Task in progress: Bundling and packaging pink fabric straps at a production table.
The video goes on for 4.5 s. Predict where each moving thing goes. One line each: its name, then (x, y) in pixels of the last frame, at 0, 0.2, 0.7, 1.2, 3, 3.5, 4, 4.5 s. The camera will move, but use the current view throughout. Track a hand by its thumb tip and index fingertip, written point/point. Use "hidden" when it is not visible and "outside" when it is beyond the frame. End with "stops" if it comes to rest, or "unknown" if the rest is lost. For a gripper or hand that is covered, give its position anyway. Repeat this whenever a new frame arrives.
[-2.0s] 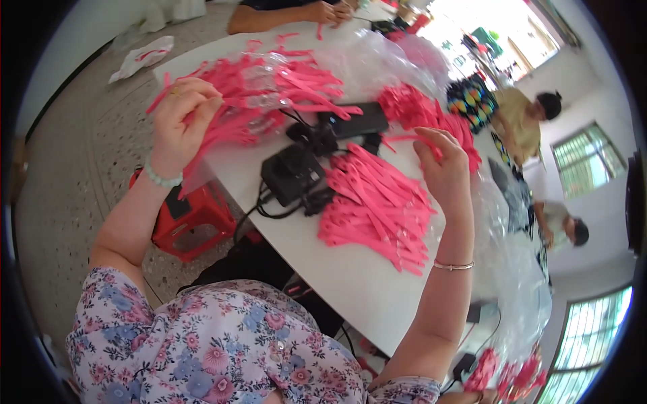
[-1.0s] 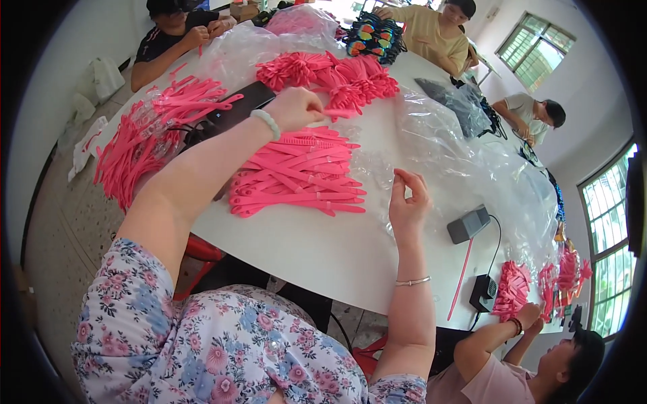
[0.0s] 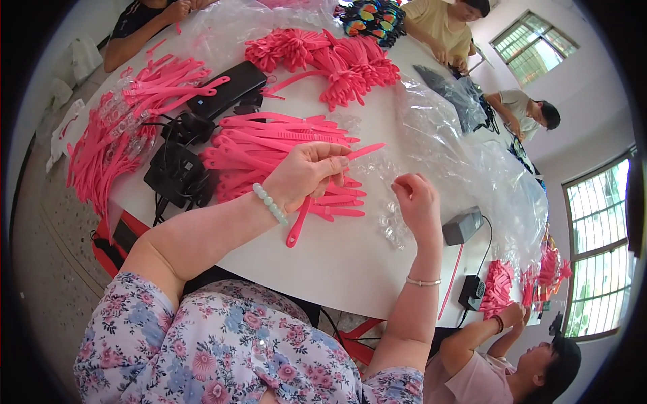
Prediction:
pink strap: (321, 178) (318, 185) (325, 190) (329, 180) (313, 208) (314, 207) (315, 207) (311, 212)
clear plastic buckle: (395, 187) (378, 196) (359, 186) (385, 181) (364, 208) (371, 199) (372, 202) (362, 207)
left hand: (343, 165)/(352, 156) (346, 170)/(355, 163) (352, 185)/(357, 182) (351, 169)/(357, 169) (355, 200)/(356, 202) (356, 196)/(362, 195) (352, 189)/(359, 187) (357, 200)/(358, 198)
right hand: (395, 188)/(398, 185) (386, 192)/(384, 189) (360, 191)/(355, 186) (387, 182)/(380, 184) (364, 204)/(360, 204) (377, 193)/(376, 189) (377, 199)/(374, 198) (369, 203)/(364, 202)

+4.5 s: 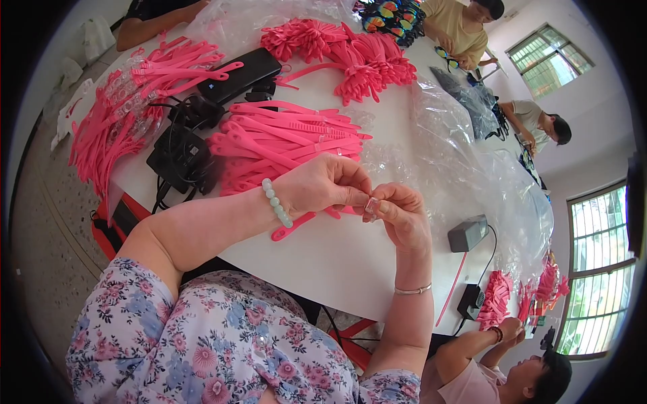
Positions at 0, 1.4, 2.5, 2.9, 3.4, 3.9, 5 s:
pink strap: (318, 207) (320, 219) (342, 204) (334, 209) (315, 204) (325, 206) (360, 198)
clear plastic buckle: (371, 206) (377, 203) (383, 200) (379, 200) (374, 187) (373, 190) (376, 197)
left hand: (367, 199)/(368, 197) (372, 196)/(374, 194) (372, 197)/(383, 191) (366, 199)/(374, 189) (364, 183)/(364, 178) (363, 197)/(362, 202) (366, 197)/(359, 212)
right hand: (379, 203)/(374, 201) (384, 199)/(378, 199) (390, 196)/(383, 193) (385, 195)/(380, 198) (374, 186)/(373, 189) (379, 191)/(384, 192) (388, 183)/(380, 193)

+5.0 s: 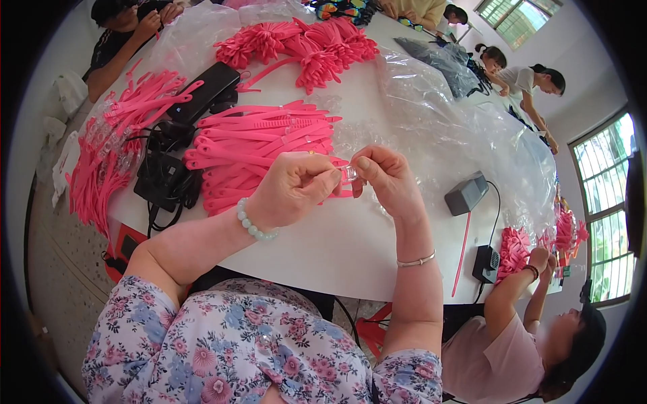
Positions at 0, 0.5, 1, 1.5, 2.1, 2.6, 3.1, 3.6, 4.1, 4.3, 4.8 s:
pink strap: (329, 177) (334, 167) (337, 165) (314, 182) (333, 171) (327, 166) (330, 183) (323, 177) stops
left hand: (333, 174)/(332, 191) (325, 159)/(325, 179) (322, 159)/(321, 179) (326, 159)/(323, 164) (334, 164)/(333, 177) (322, 164)/(339, 160) (328, 176)/(341, 170) (328, 169)/(337, 164) (320, 169)/(333, 162) (319, 162)/(330, 157) (332, 172)/(341, 167)
right hand: (356, 157)/(353, 168) (361, 153)/(356, 164) (365, 152)/(358, 163) (356, 157)/(356, 168) (352, 155)/(362, 180) (361, 152)/(358, 176) (350, 161)/(356, 187) (343, 157)/(344, 182) (348, 153)/(342, 179) (343, 161)/(344, 177) (350, 163)/(342, 159)

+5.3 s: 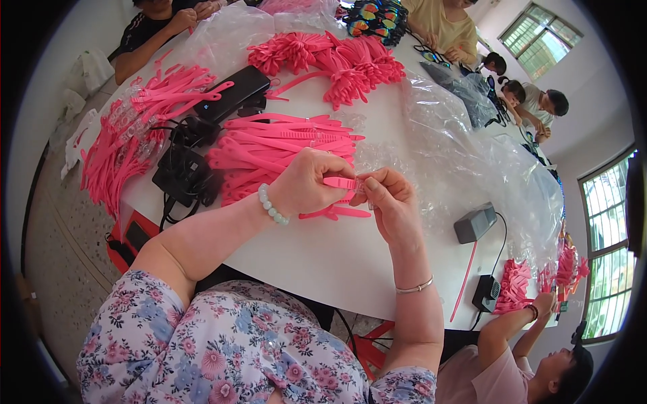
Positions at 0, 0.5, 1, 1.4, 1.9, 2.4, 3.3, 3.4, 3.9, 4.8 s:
pink strap: (339, 184) (335, 191) (345, 192) (351, 190) (348, 195) (345, 195) (347, 197) (347, 197) (346, 196) (346, 204)
clear plastic buckle: (361, 185) (354, 182) (365, 192) (369, 200) (368, 204) (362, 201) hidden hidden hidden hidden
left hand: (346, 188)/(350, 181) (340, 179)/(342, 179) (353, 192)/(364, 181) (354, 200)/(361, 187) (353, 204)/(364, 191) (349, 202)/(362, 190) (355, 199)/(355, 185) (356, 194)/(354, 182) (350, 188)/(350, 182) (348, 189)/(349, 183)
right hand: (368, 180)/(362, 181) (354, 193)/(350, 174) (364, 192)/(374, 189) (372, 199)/(376, 198) (370, 208)/(376, 207) (364, 202)/(371, 200) (365, 200)/(368, 197) (367, 193)/(371, 190) (368, 190)/(374, 185) (361, 194)/(363, 182)

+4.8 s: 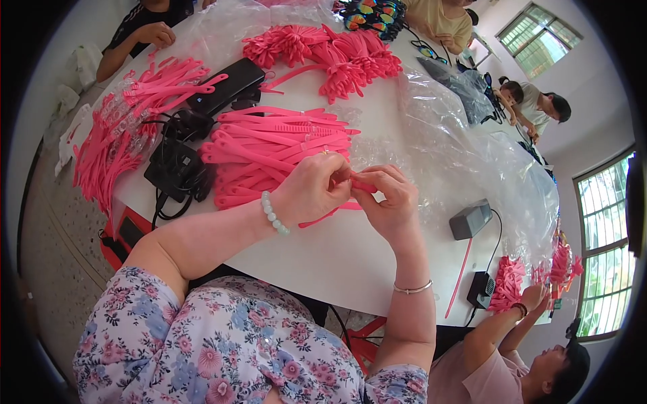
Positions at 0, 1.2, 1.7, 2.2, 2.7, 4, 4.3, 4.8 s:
pink strap: (342, 199) (343, 194) (341, 194) (330, 199) (327, 197) (335, 199) (332, 199) (335, 187)
clear plastic buckle: hidden hidden hidden (375, 188) (374, 185) (381, 195) (373, 190) (392, 186)
left hand: (344, 184)/(345, 178) (345, 178)/(341, 177) (344, 174)/(344, 174) (355, 180)/(350, 182) (354, 173)/(350, 185) (346, 190)/(358, 180) (346, 183)/(347, 170) (340, 186)/(359, 167)
right hand: (357, 189)/(359, 178) (362, 187)/(363, 177) (362, 185)/(364, 175) (357, 190)/(359, 179) (359, 190)/(363, 177) (366, 200)/(375, 181) (366, 196)/(376, 187) (382, 193)/(388, 178)

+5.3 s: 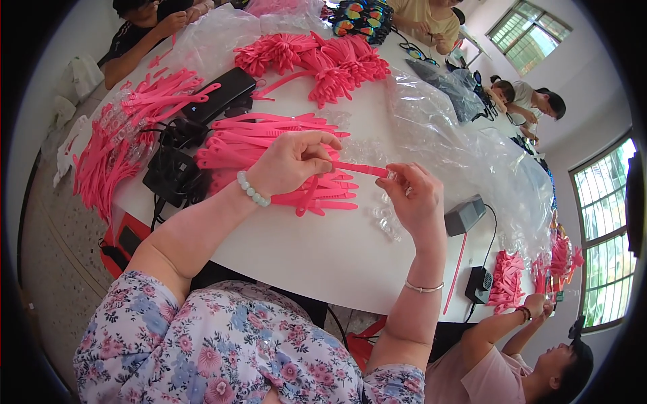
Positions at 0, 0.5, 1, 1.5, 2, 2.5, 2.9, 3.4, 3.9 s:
pink strap: (334, 167) (330, 182) (275, 205) (294, 202) (303, 196) (308, 206) (287, 182) (283, 184) (297, 199)
clear plastic buckle: (394, 177) (366, 189) (342, 173) (332, 188) (331, 190) (320, 191) (305, 142) (309, 149) (315, 184)
pink strap: hidden hidden hidden hidden hidden (295, 157) (297, 164) (374, 154) (346, 213)
left hand: (327, 166)/(338, 148) (342, 191)/(358, 174) (329, 180)/(322, 166) (314, 191)/(325, 186) (320, 201)/(325, 190) (317, 200)/(323, 199) (297, 148)/(306, 152) (298, 159)/(311, 153) (307, 182)/(319, 173)
right hand: (384, 182)/(391, 169) (356, 198)/(357, 153) (348, 179)/(339, 131) (337, 196)/(331, 175) (340, 193)/(336, 174) (331, 145)/(326, 128) (336, 145)/(334, 137) (432, 123)/(418, 120) (341, 173)/(338, 179)

